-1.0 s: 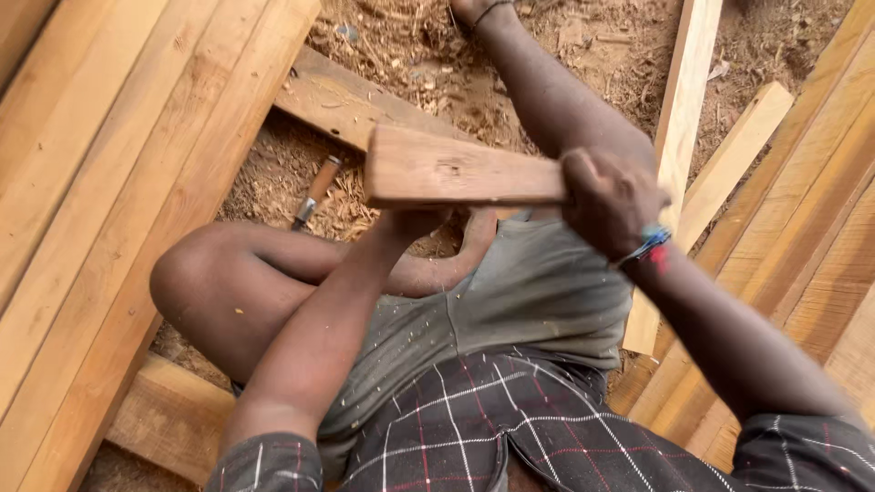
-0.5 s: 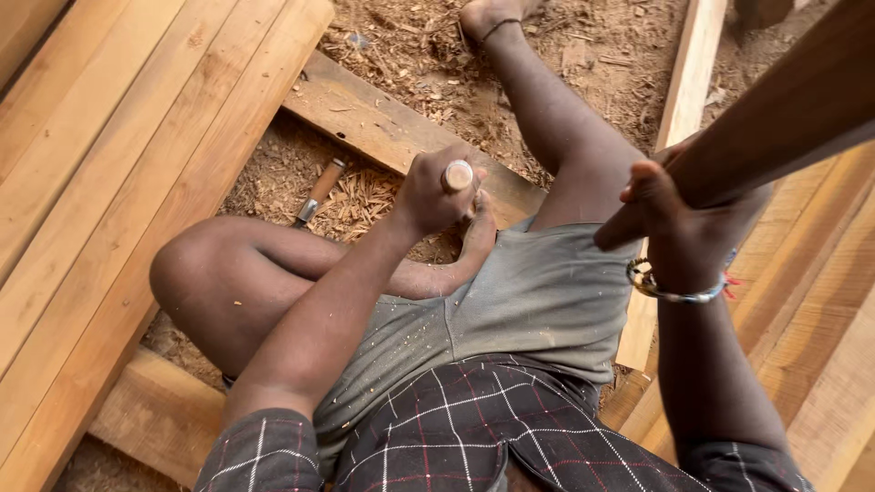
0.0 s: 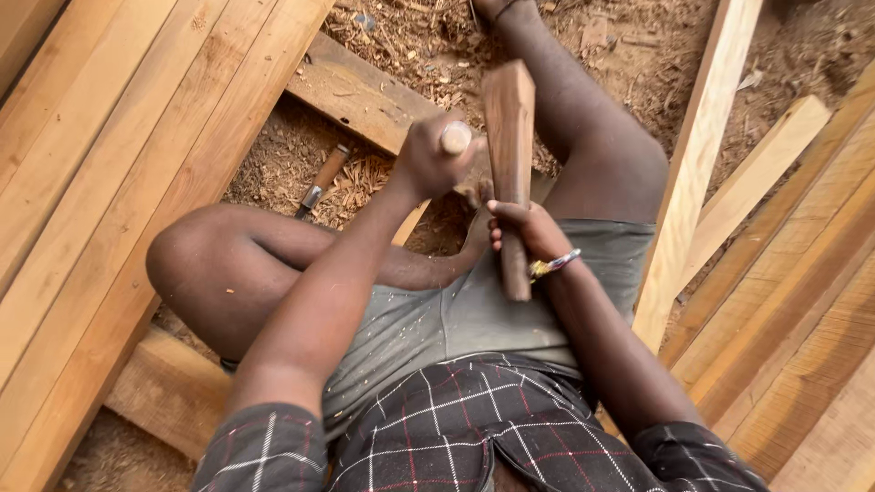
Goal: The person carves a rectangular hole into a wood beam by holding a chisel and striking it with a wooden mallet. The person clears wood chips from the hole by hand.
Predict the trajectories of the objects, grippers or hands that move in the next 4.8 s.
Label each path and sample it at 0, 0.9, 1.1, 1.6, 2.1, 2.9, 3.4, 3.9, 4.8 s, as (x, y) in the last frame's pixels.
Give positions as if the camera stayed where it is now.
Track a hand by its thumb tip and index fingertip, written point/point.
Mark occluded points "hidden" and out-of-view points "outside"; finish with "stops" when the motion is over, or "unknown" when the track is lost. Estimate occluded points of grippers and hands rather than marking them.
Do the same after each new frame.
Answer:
wooden mallet: (510, 164) (500, 167) (499, 171) (497, 173) (498, 169) (496, 172) (499, 172) (551, 132) (664, 63)
wood-handled chisel with blue collar: (454, 142) (401, 66) (352, 170) (355, 198) stops
wood-handled chisel with metal ring: (321, 183) hidden hidden hidden (348, 148) (392, 108) (378, 110) (363, 107) (425, 136)
left hand: (481, 141)/(469, 144) (399, 105)/(383, 81) (359, 165)/(343, 169) (349, 151)/(327, 140) (355, 164)/(341, 145) (419, 97)/(412, 92) (410, 93)/(397, 102) (375, 76)/(363, 87) (463, 159)/(449, 162)
right hand: (492, 202)/(491, 209) (480, 187)/(473, 193) (478, 196)/(475, 199) (480, 199)/(481, 207) (474, 190)/(480, 204) (475, 202)/(479, 209) (486, 197)/(486, 203) (514, 232)/(523, 185) (616, 83)/(659, 88)

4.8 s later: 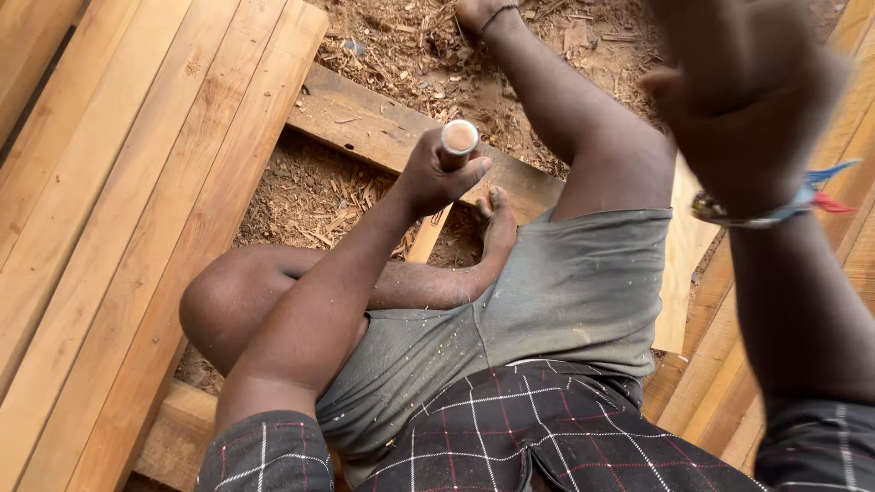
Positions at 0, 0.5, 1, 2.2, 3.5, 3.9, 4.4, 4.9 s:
wooden mallet: (711, 48) (547, 96) (657, 130) (774, 90) (799, 59) (499, 140) (824, 98) (495, 110)
wood-handled chisel with metal ring: (455, 148) (459, 159) (386, 165) (475, 162) (443, 147) (457, 183) (425, 137) (440, 152)
left hand: (484, 167)/(470, 171) (484, 162)/(475, 165) (456, 150)/(445, 157) (493, 167)/(488, 167) (477, 156)/(462, 162) (474, 171)/(464, 164) (457, 139)/(445, 145) (475, 152)/(461, 160)
right hand: (662, 73)/(705, 74) (636, 127)/(667, 112) (608, 196)/(605, 201) (671, 120)/(687, 127) (669, 135)/(696, 126) (594, 177)/(610, 163) (706, 153)/(726, 154) (587, 157)/(607, 128)

